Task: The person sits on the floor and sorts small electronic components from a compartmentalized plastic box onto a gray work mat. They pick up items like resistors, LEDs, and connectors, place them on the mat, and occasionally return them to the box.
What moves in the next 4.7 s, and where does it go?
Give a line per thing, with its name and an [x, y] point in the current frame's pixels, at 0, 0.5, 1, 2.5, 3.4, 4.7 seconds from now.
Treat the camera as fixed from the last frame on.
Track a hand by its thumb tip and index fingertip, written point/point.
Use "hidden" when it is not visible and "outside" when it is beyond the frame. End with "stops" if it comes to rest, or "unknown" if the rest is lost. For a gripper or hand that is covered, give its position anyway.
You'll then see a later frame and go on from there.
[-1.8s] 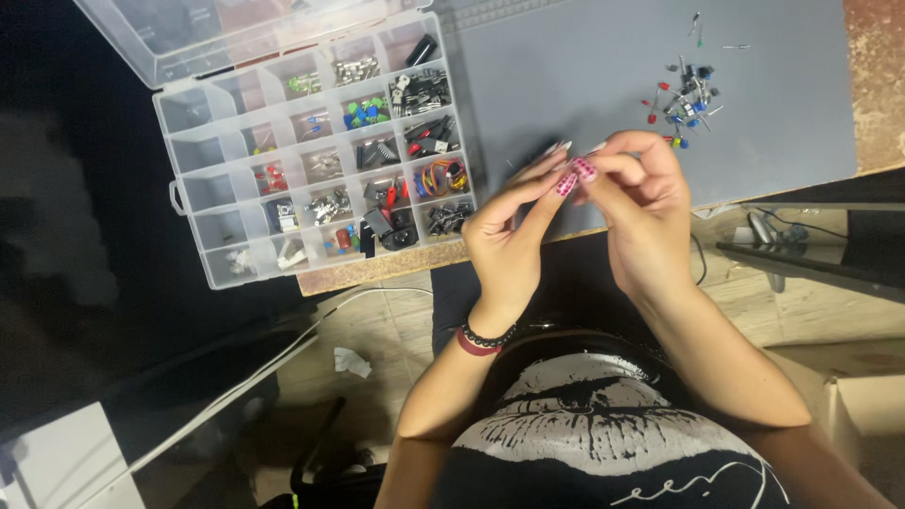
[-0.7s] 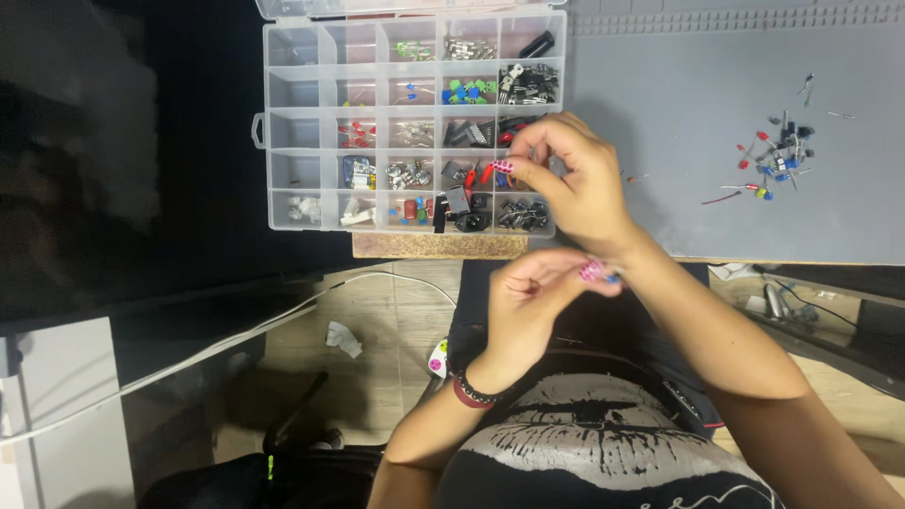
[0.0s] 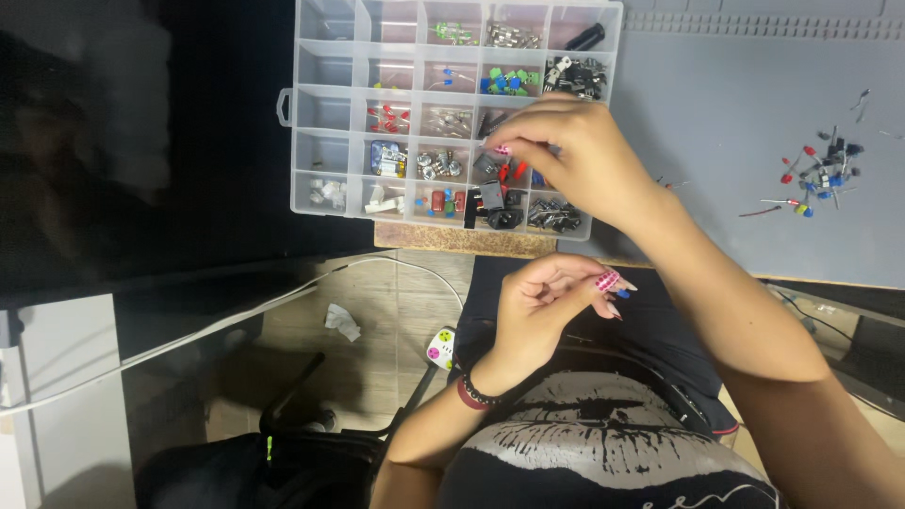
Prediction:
blue LED: [624, 294] [586, 251] [595, 214] hidden hidden hidden
left hand: [601, 283]/[603, 275] [559, 251]/[566, 244] [587, 219]/[578, 214] [564, 93]/[567, 84] [761, 263]/[770, 261] [740, 220]/[738, 227]
right hand: [499, 143]/[492, 149] [573, 154]/[568, 148] [609, 216]/[594, 226] [898, 202]/outside [865, 154]/[885, 151] [777, 189]/[735, 212]

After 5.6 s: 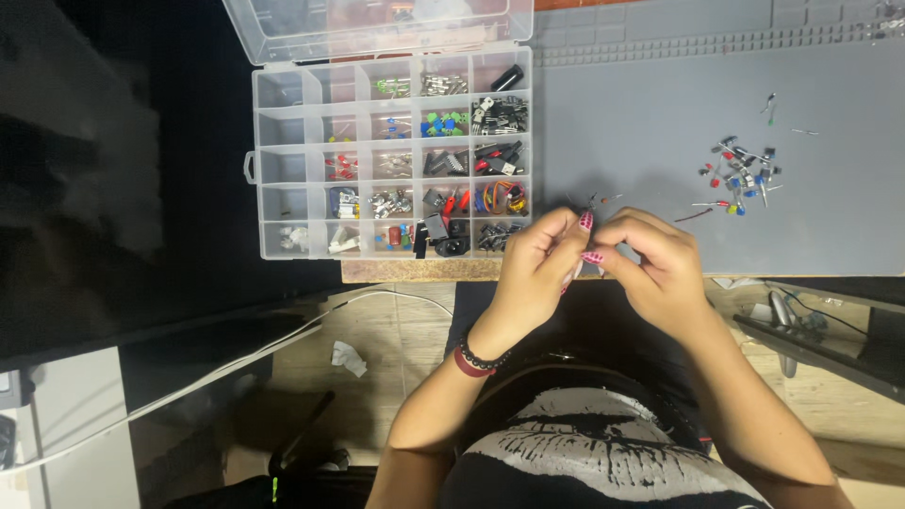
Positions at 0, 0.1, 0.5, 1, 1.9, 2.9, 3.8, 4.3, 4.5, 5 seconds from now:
left hand: [585, 226]/[583, 258] [582, 227]/[580, 258] [378, 140]/[386, 159] [382, 119]/[369, 102] [583, 221]/[589, 200] [540, 244]/[535, 233] [519, 248]/[514, 232] [528, 247]/[529, 238] [531, 246]/[530, 244] [539, 239]/[539, 239]
right hand: [588, 246]/[594, 257] [586, 248]/[593, 255] [612, 231]/[633, 263] [683, 217]/[693, 233] [741, 149]/[753, 148] [681, 217]/[672, 236] [616, 204]/[628, 196] [623, 201]/[641, 194] [615, 208]/[632, 193] [617, 211]/[627, 208]

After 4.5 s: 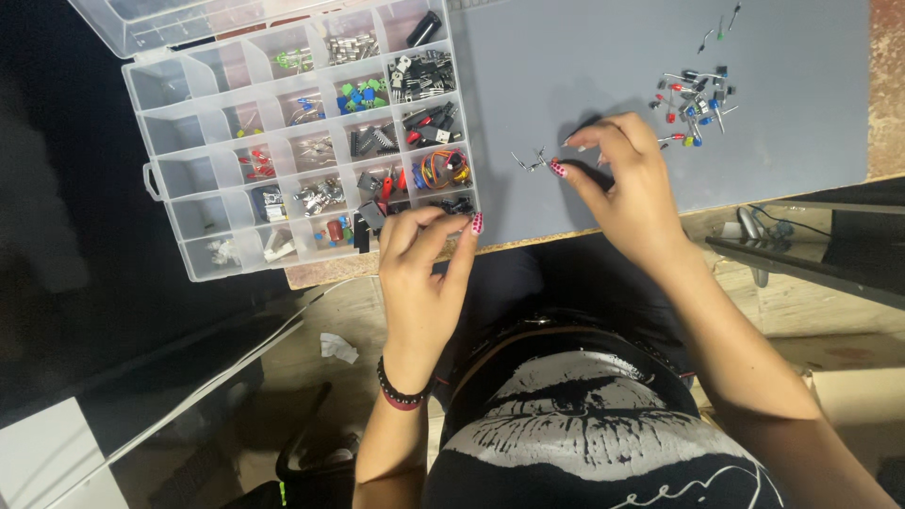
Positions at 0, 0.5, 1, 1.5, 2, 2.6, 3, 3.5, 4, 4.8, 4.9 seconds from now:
small orange diode: hidden [557, 164] [580, 152] hidden hidden hidden hidden hidden hidden hidden hidden
left hand: [469, 227]/[468, 224] [477, 217]/[477, 217] [487, 215]/[488, 203] [510, 224]/[511, 199] [382, 258]/[382, 255] [293, 242]/[298, 222] [430, 275]/[432, 260] [560, 235]/[565, 227] [559, 231]/[565, 223] [559, 186]/[564, 159] [563, 188]/[564, 163]
right hand: [559, 164]/[574, 145] [562, 167]/[571, 162] [588, 152]/[588, 154] [527, 207]/[541, 169] [527, 208]/[538, 212] [570, 178]/[582, 186] [552, 168]/[567, 152] [541, 172]/[547, 151] [558, 149]/[566, 146] [576, 161]/[591, 139] [572, 170]/[600, 134]

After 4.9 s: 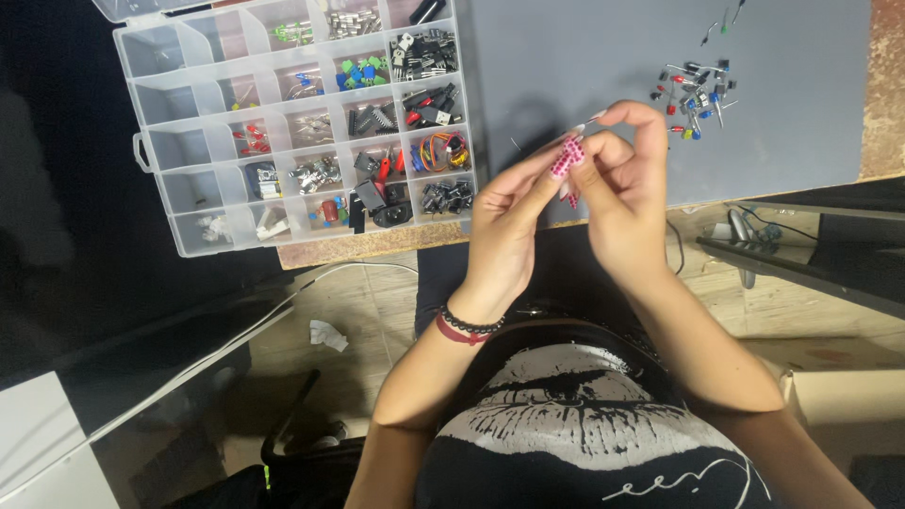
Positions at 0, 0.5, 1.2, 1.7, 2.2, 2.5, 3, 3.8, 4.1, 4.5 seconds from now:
left hand: [564, 169]/[566, 144] [533, 172]/[543, 151] [393, 202]/[393, 182] [260, 173]/[246, 166] [271, 135]/[281, 138] [372, 187]/[385, 169] [578, 240]/[586, 224] [491, 215]/[499, 204] [427, 206]/[442, 207] [445, 198]/[458, 202]
right hand: [573, 151]/[604, 116] [600, 153]/[599, 146] [478, 182]/[463, 200] [369, 154]/[359, 139] [316, 135]/[289, 107] [537, 78]/[557, 71] [565, 141]/[572, 127] [543, 164]/[551, 138] [450, 193]/[450, 188] [545, 154]/[560, 140]

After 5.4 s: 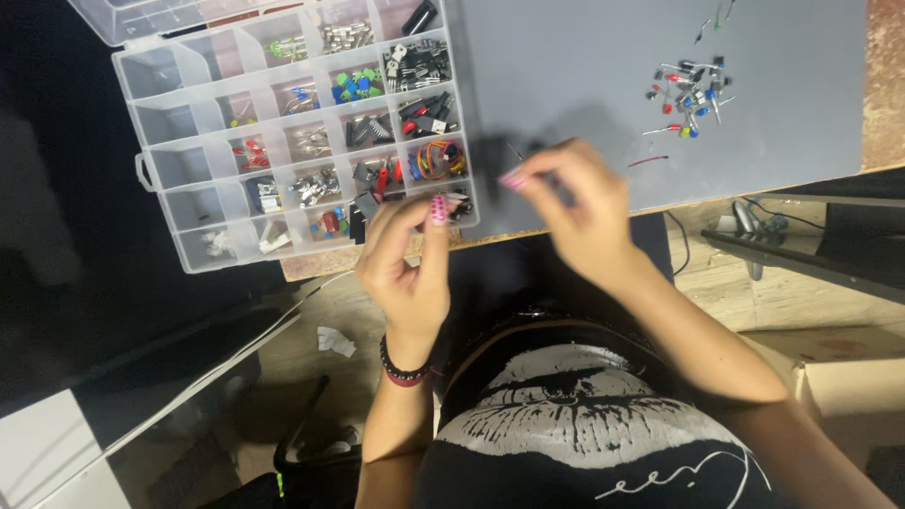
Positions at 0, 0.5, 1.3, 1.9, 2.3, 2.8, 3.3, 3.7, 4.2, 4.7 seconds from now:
small diode with a long lead: [516, 153] [516, 153] [512, 159] [479, 207] hidden hidden hidden hidden hidden hidden
red LED with long leads: [674, 127] [674, 127] [674, 127] [674, 127] [676, 128] [675, 118] [496, 192] [249, 159] hidden hidden
left hand: [439, 205]/[453, 203] [405, 217]/[417, 216] [396, 219]/[413, 216] [462, 217]/[476, 215] [528, 200]/[541, 198] [539, 197]/[547, 194] [469, 222]/[477, 202] [241, 171]/[203, 179] [224, 137]/[230, 152] [467, 187]/[474, 183]
right hand: [509, 180]/[512, 180] [525, 140]/[528, 139] [522, 159]/[526, 160] [484, 205]/[494, 199] [677, 136]/[691, 120] [691, 118]/[697, 116] [503, 201]/[501, 196] [523, 162]/[525, 162] [710, 103]/[718, 98] [665, 112]/[687, 106]

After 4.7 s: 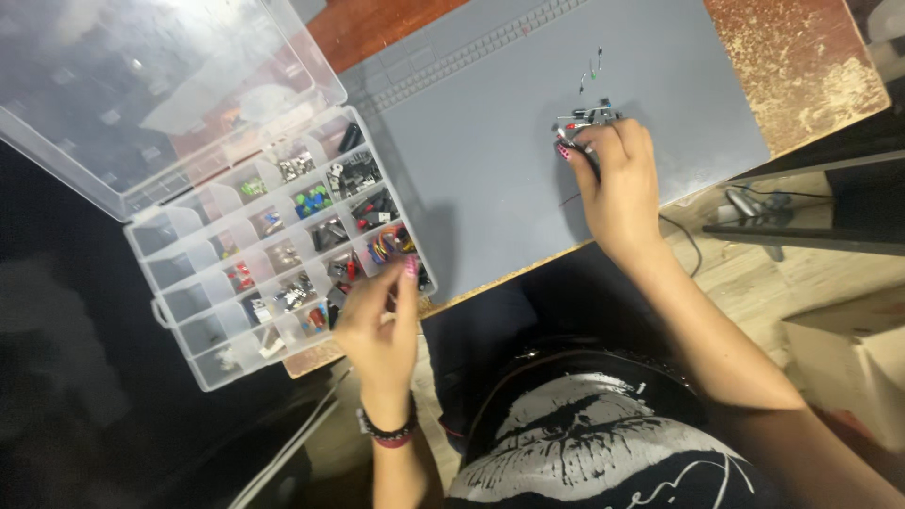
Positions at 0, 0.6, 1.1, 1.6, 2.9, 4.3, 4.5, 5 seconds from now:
red LED: [564, 143] [553, 158] [449, 215] [252, 278] hidden hidden hidden hidden
red LED: [571, 126] [571, 126] [571, 126] [571, 126] [571, 126] [572, 123] [571, 119] [552, 126]
left hand: [401, 266]/[407, 260] [426, 268]/[431, 256] [441, 221]/[439, 205] [253, 294]/[253, 289] [291, 278]/[282, 278] [262, 300]/[250, 288] [272, 302]/[260, 288] [348, 288]/[348, 270]
right hand: [568, 154]/[582, 145] [560, 165]/[564, 161] [462, 225]/[457, 215] [469, 223]/[471, 203] [450, 256]/[434, 257] [584, 132]/[584, 116] [582, 127]/[582, 113] [552, 144]/[558, 144]

